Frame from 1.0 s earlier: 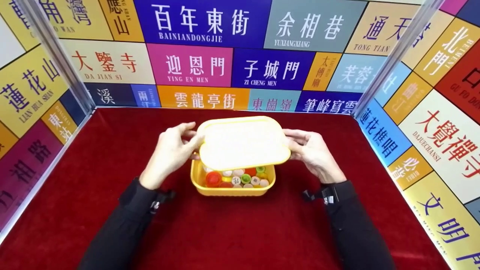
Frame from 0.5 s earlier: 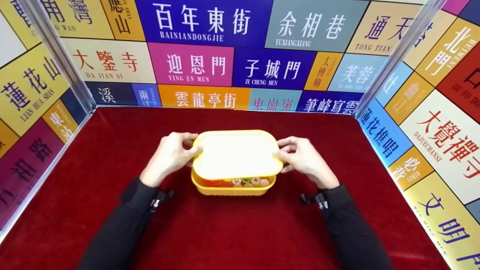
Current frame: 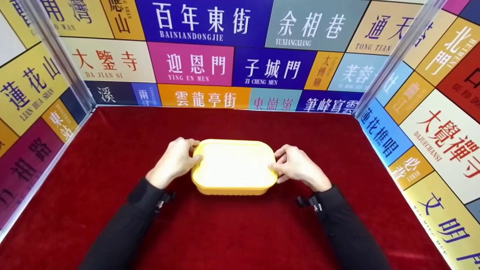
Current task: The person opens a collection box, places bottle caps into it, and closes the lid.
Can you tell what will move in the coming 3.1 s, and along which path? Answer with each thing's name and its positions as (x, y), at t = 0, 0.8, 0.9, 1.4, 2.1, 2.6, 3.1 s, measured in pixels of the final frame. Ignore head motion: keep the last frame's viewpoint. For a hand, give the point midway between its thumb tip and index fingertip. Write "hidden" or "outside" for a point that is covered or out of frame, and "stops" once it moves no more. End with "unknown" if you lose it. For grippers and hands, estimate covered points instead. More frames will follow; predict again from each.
left hand: (205, 146) (207, 152) (207, 152) (228, 150) (235, 154) (234, 153) unknown
right hand: (276, 159) (275, 163) (275, 164) (260, 149) (251, 154) (252, 154) unknown

